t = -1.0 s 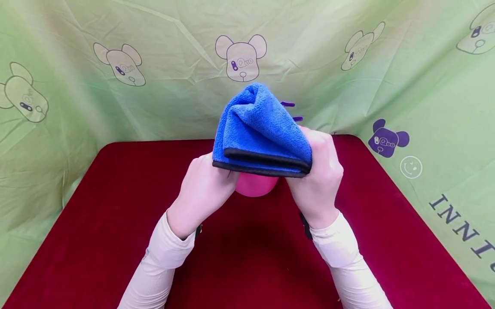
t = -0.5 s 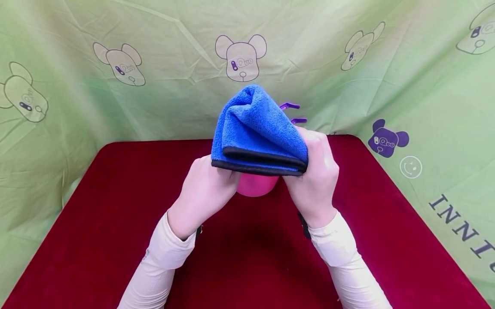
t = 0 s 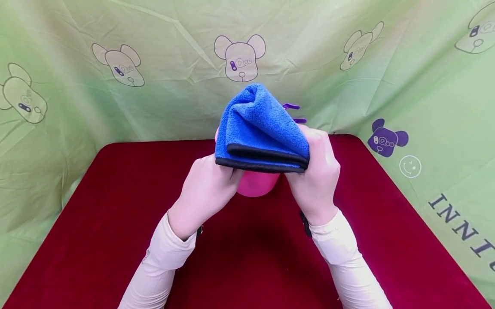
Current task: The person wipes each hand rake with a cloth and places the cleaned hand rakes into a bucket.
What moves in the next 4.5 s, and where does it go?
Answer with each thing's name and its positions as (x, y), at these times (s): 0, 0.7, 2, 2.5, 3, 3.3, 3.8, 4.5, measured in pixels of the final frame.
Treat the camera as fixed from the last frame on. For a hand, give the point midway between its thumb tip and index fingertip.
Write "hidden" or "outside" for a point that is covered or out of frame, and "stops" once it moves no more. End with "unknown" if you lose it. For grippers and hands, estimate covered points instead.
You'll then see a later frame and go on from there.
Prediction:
blue cloth with black trim: (261, 131) (270, 124) (279, 121) (295, 117) (294, 119) (277, 128) (248, 145) (234, 155)
purple hand rake with lilac handle: (289, 113) hidden hidden (238, 153) (235, 153) (252, 142) (280, 123) (264, 129)
left hand: (241, 165) (253, 158) (249, 159) (250, 153) (246, 152) (236, 156) (231, 154) (230, 160)
right hand: (295, 136) (305, 131) (316, 129) (328, 128) (328, 130) (313, 138) (284, 150) (273, 157)

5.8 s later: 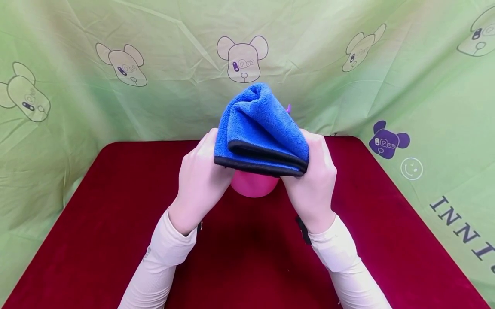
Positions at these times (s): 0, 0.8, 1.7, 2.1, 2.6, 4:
blue cloth with black trim: (261, 133) (282, 120) (292, 117) (292, 117) (289, 117) (319, 147)
purple hand rake with lilac handle: (288, 110) (235, 151) (238, 144) (242, 143) (262, 156) (275, 158)
left hand: (234, 152) (240, 150) (243, 144) (250, 138) (266, 141) (282, 157)
right hand: (293, 141) (312, 131) (323, 128) (321, 128) (319, 128) (333, 155)

